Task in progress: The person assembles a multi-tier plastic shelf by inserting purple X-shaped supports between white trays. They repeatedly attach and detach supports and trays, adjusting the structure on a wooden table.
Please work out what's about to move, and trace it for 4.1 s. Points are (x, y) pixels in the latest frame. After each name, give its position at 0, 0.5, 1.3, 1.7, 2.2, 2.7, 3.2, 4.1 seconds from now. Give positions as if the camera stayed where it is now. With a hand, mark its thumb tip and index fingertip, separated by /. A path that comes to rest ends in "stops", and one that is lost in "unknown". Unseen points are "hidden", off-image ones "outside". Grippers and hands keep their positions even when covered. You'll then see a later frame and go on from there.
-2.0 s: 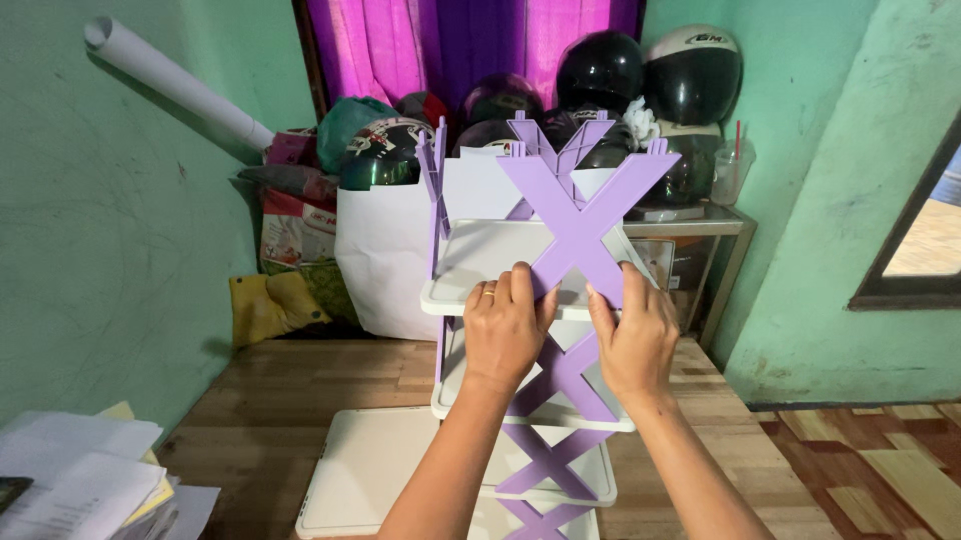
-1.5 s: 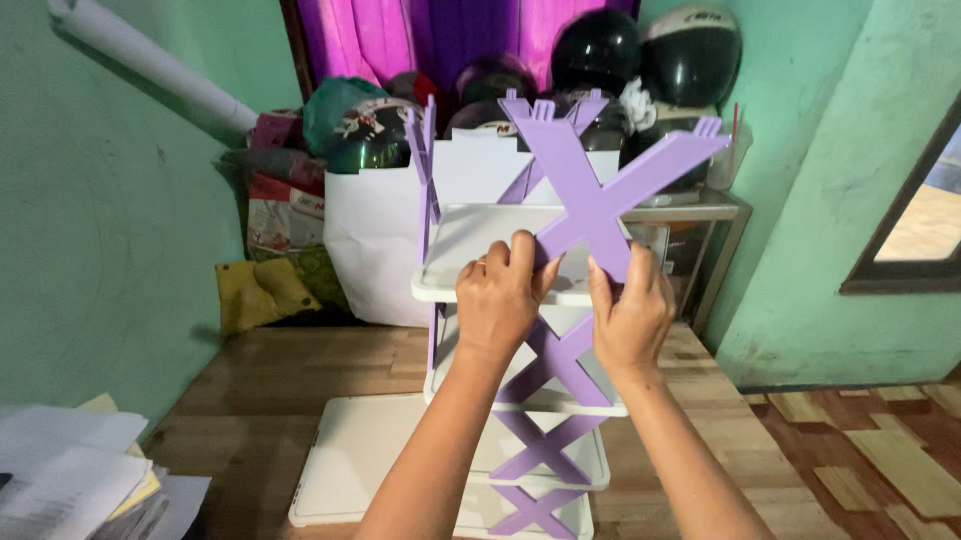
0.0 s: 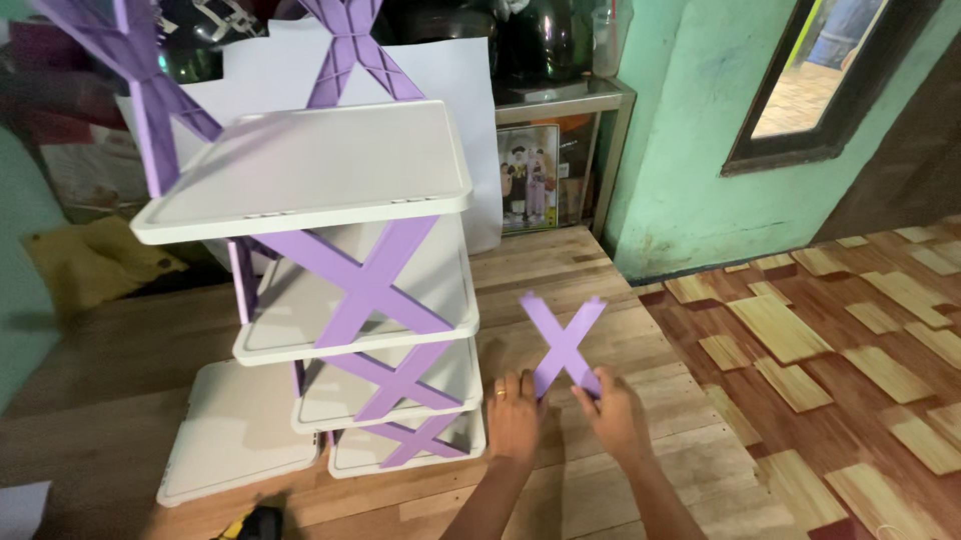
white and purple tiered shelf: (360, 300) (360, 300) (360, 300) (360, 300) (360, 300) (371, 295) (367, 292) (346, 286)
purple X-shaped support: (563, 347) (553, 376) (545, 379) (512, 425) stops
purple X-shaped support: (143, 72) (143, 72) (143, 72) (143, 72) (143, 72) (155, 57) (235, 87) (286, 85)
purple X-shaped support: (351, 36) (351, 36) (351, 36) (351, 36) (351, 36) (340, 5) outside (181, 5)
left hand: (544, 394)/(525, 369) (544, 424)/(518, 395) (526, 400)/(512, 382) (512, 383)/(509, 365) (200, 253)/(173, 215) (190, 227)/(180, 194) (363, 266)/(361, 210) (250, 178)/(182, 149)
right hand: (577, 388)/(595, 375) (567, 415)/(582, 397) (576, 394)/(581, 380) (557, 361)/(557, 347) (478, 330)/(475, 304) (358, 335)/(418, 258) (433, 274)/(481, 213) (312, 192)/(347, 134)

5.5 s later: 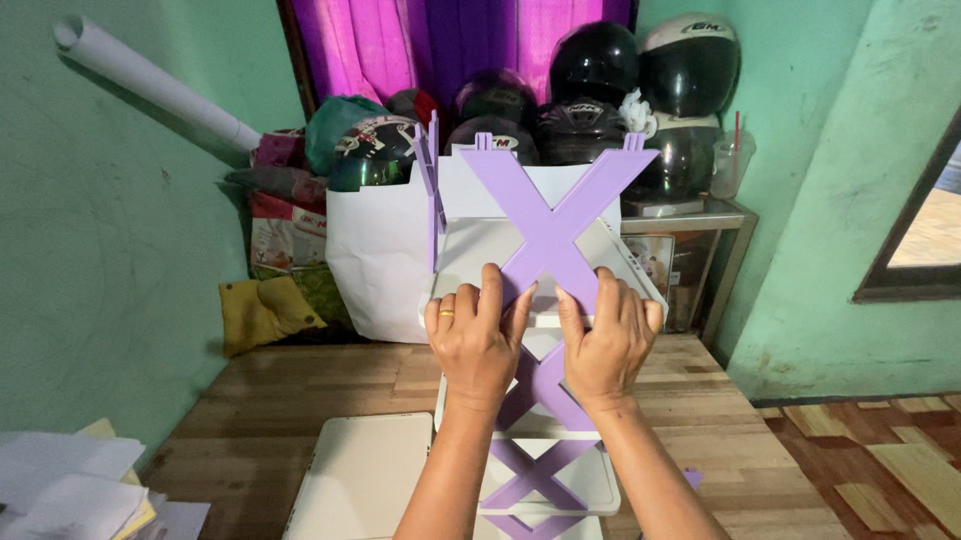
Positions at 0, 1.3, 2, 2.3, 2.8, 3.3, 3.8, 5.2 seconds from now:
white and purple tiered shelf: (533, 375) (533, 375) (533, 375) (533, 375) (533, 375) (533, 375) (533, 375) (528, 395)
purple X-shaped support: (550, 239) (547, 249) (775, 429) (712, 470) (679, 506) (674, 510) (677, 510) outside
left hand: (531, 286)/(491, 266) (533, 290)/(489, 269) (709, 474)/(695, 435) (685, 523)/(663, 490) outside/(641, 524) outside/(638, 531) outside/(647, 518) (424, 352)/(424, 307)
right hand: (557, 290)/(597, 270) (562, 294)/(601, 268) (750, 459)/(784, 446) (723, 522)/(744, 510) outside/(716, 534) outside/(712, 534) outside/(722, 527) (494, 379)/(502, 315)

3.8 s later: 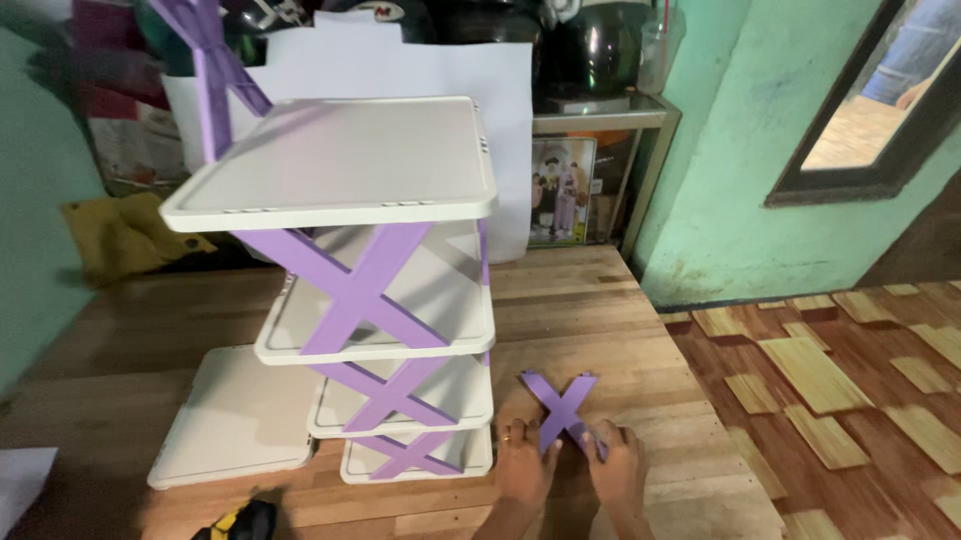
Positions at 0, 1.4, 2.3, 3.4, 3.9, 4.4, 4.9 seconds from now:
white and purple tiered shelf: (380, 300) (367, 313) (339, 315) (365, 309) (338, 310) (327, 287) (327, 287)
purple X-shaped support: (562, 411) (449, 411) stops
purple X-shaped support: (210, 52) (213, 56) (186, 77) (306, 98) (346, 118) (348, 122) (350, 128)
left hand: (558, 442)/(535, 420) (204, 266)/(184, 204) (261, 311)/(246, 233) (255, 185)/(193, 129) (269, 190)/(212, 178) (269, 186)/(213, 163) (282, 181)/(216, 158)
right hand: (588, 436)/(605, 421) (296, 296)/(288, 213) (378, 275)/(364, 201) (381, 235)/(388, 172) (329, 201)/(382, 178) (328, 192)/(371, 176) (329, 192)/(373, 172)

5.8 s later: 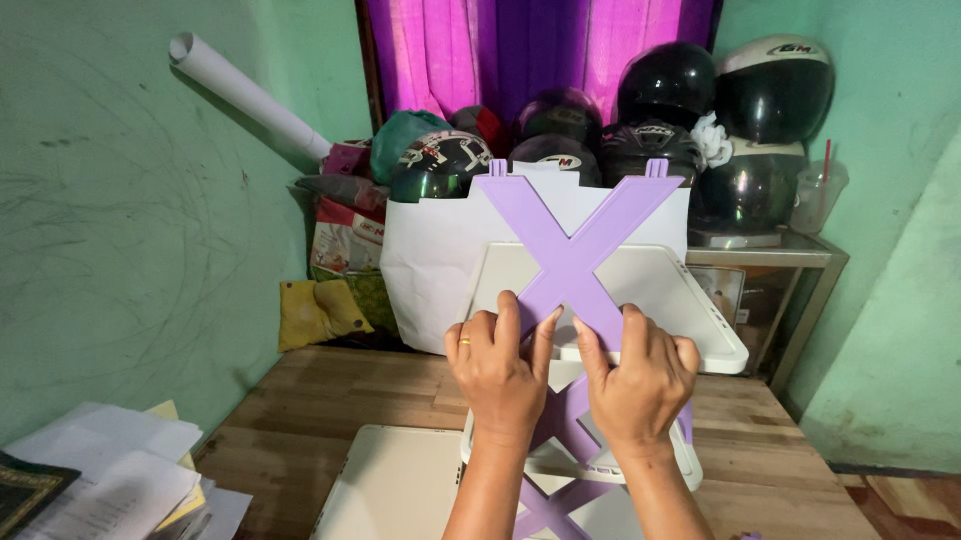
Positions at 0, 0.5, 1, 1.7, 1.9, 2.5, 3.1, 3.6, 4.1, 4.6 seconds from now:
purple X-shaped support: (569, 267) (571, 269) (571, 270) (575, 269) (564, 264) (697, 353) (801, 512) outside outside outside
left hand: (555, 312)/(510, 292) (546, 325)/(506, 300) (550, 323)/(504, 303) (554, 318)/(503, 301) (551, 316)/(501, 300) (654, 393)/(598, 354) outside outside outside outside
right hand: (578, 323)/(621, 311) (589, 329)/(637, 306) (589, 334)/(632, 320) (588, 320)/(635, 309) (585, 321)/(635, 303) (693, 403)/(752, 397) outside outside outside outside

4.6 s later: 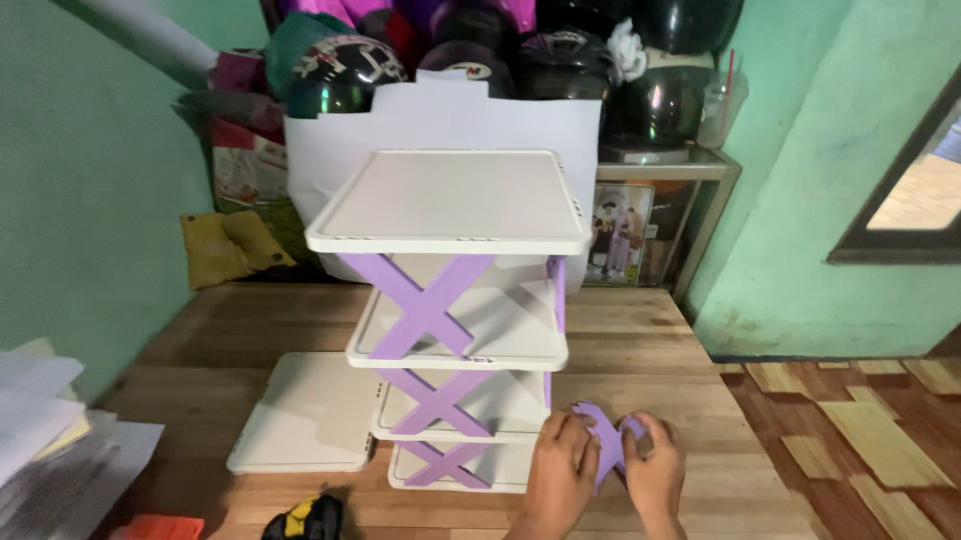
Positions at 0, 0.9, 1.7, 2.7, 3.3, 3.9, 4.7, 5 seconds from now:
left hand: (593, 439)/(591, 424) (372, 290)/(373, 273) (360, 238)/(396, 251) (362, 237)/(385, 251) (364, 236)/(389, 260) (384, 249)/(404, 263) (480, 362)/(471, 328) (417, 338)/(407, 302)
right hand: (629, 430)/(638, 413) (508, 288)/(509, 273) (502, 242)/(475, 266) (498, 240)/(464, 260) (507, 236)/(474, 280) (565, 272)/(503, 268) (575, 287)/(565, 281) (552, 322)/(538, 318)

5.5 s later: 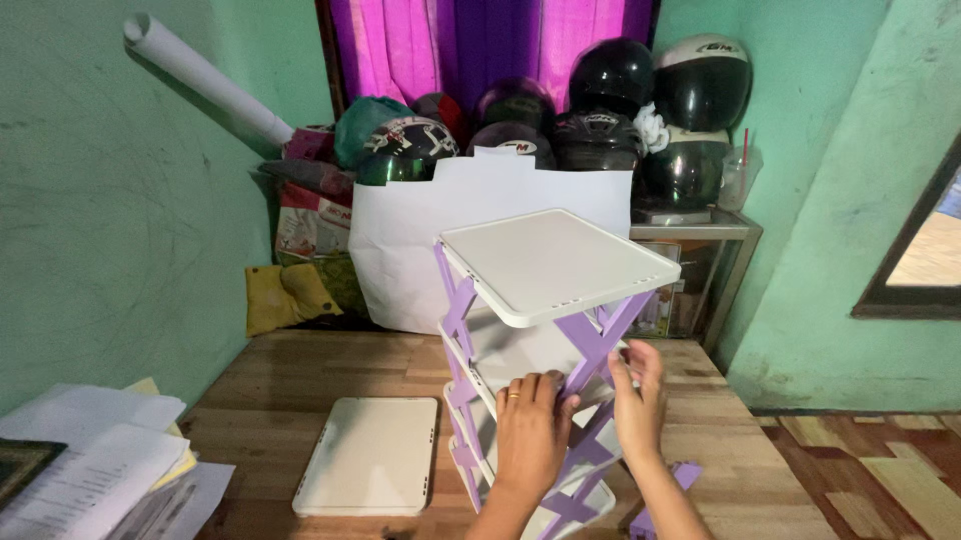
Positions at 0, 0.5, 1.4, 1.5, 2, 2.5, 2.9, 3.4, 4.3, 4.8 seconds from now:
left hand: (569, 398)/(554, 377) (519, 397)/(523, 376) (478, 294)/(512, 294) (481, 295)/(518, 307) (487, 291)/(508, 299) (490, 289)/(505, 308) (492, 290)/(506, 313) (492, 288)/(509, 314) (583, 372)/(502, 336) (511, 352)/(465, 315)
right hand: (618, 357)/(625, 348) (577, 368)/(582, 361) (616, 295)/(582, 303) (616, 296)/(580, 312) (607, 296)/(571, 304) (612, 295)/(574, 323) (618, 295)/(583, 336) (617, 288)/(582, 332) (616, 331)/(619, 312) (600, 368)/(640, 326)

